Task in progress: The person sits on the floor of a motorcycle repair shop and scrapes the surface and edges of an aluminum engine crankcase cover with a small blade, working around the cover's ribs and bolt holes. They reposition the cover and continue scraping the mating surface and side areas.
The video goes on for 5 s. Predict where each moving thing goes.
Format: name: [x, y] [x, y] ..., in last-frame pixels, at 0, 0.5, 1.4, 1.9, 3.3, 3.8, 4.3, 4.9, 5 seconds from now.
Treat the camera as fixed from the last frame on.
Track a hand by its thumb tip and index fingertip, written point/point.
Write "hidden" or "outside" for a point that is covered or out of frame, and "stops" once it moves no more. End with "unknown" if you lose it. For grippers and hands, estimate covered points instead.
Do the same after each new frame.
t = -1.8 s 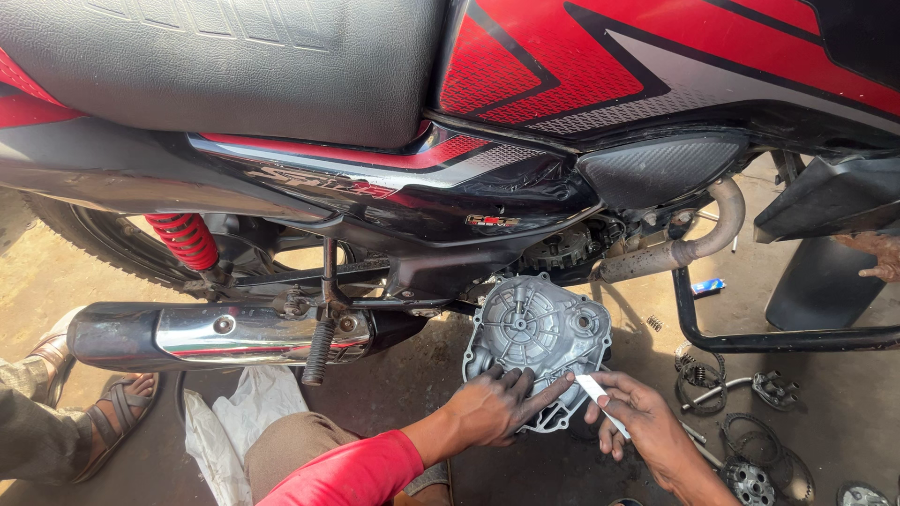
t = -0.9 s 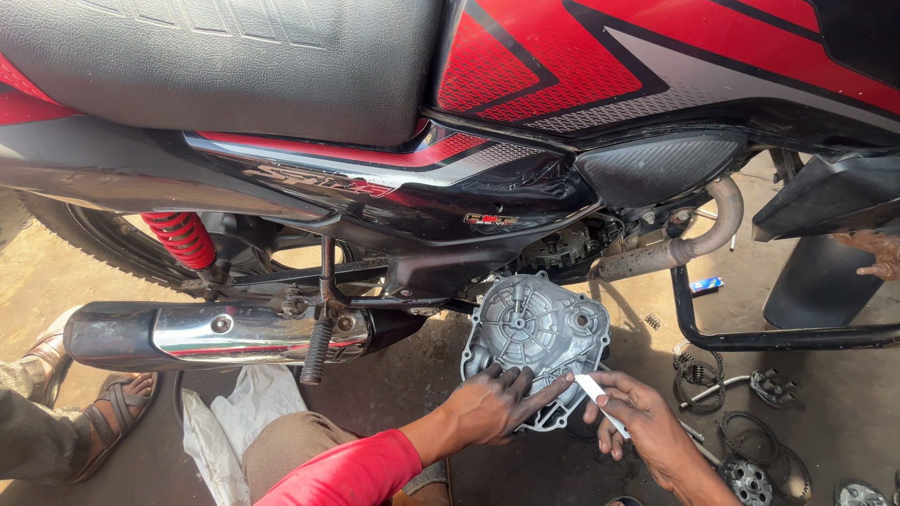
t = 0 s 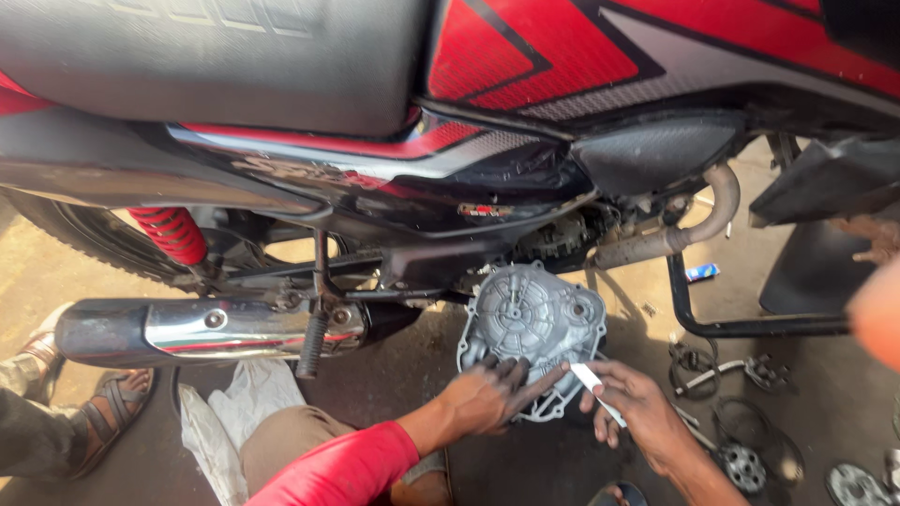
aluminum crankcase cover: [532, 333] [531, 333] [530, 332] [530, 331] [531, 331] [532, 333] [519, 333] [503, 347] [504, 349]
small metal scraper blade: [596, 391] [597, 392] [596, 391] [587, 402] [596, 384] [617, 373] [614, 377] [579, 413] [576, 419]
left hand: [509, 427]/[563, 360] [508, 437]/[563, 360] [518, 422]/[573, 354] [509, 425]/[577, 366] [518, 425]/[576, 355] [514, 433]/[561, 353] [493, 446]/[534, 372] [492, 436]/[539, 369] [491, 435]/[540, 369]
right hand: [596, 385]/[580, 371] [597, 388]/[581, 371] [599, 385]/[583, 369] [583, 392]/[568, 377] [596, 384]/[582, 368] [621, 376]/[609, 355] [626, 384]/[632, 392] [588, 423]/[589, 417] [582, 431]/[583, 427]

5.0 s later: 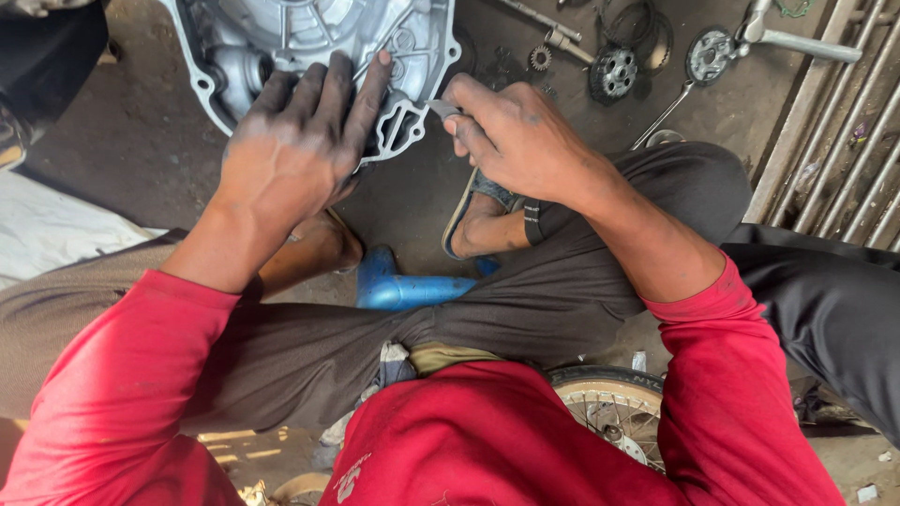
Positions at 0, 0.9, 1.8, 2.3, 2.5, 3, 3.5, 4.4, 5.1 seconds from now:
aluminum crankcase cover: [312, 31] [340, 67] [341, 25] [316, 3] outside [273, 5] [282, 1] [278, 2] [259, 5]
small metal scraper blade: [444, 110] [418, 150] [442, 156] [438, 153] [437, 152] [438, 150] [429, 155] [423, 161] [432, 149]
left hand: [348, 161]/[377, 52] [363, 157]/[383, 47] [369, 126]/[389, 50] [370, 133]/[383, 51] [365, 130]/[371, 52] [361, 119]/[371, 47] [365, 119]/[373, 47] [370, 104]/[372, 35] [374, 101]/[365, 36]
right hand: [455, 123]/[455, 116] [430, 165]/[442, 160] [451, 176]/[449, 150] [446, 154]/[444, 135] [444, 170]/[443, 151] [446, 168]/[442, 142] [442, 170]/[439, 145] [440, 175]/[438, 148] [438, 171]/[436, 139]

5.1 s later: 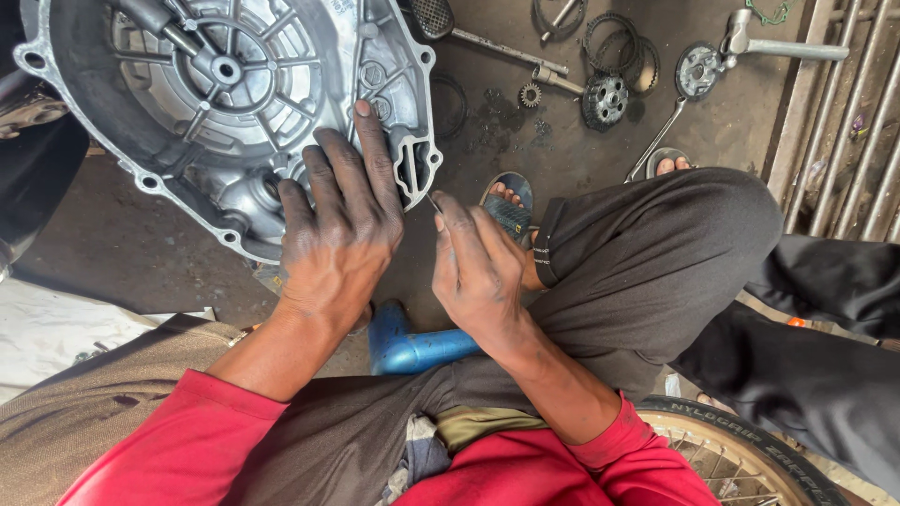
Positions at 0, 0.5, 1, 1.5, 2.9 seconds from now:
small metal scraper blade: [435, 205] [430, 210] [421, 213] [425, 209] [416, 220]
left hand: [369, 164]/[354, 103] [359, 166]/[351, 102] [359, 165]/[349, 104] [357, 166]/[348, 104] [350, 169]/[346, 108]

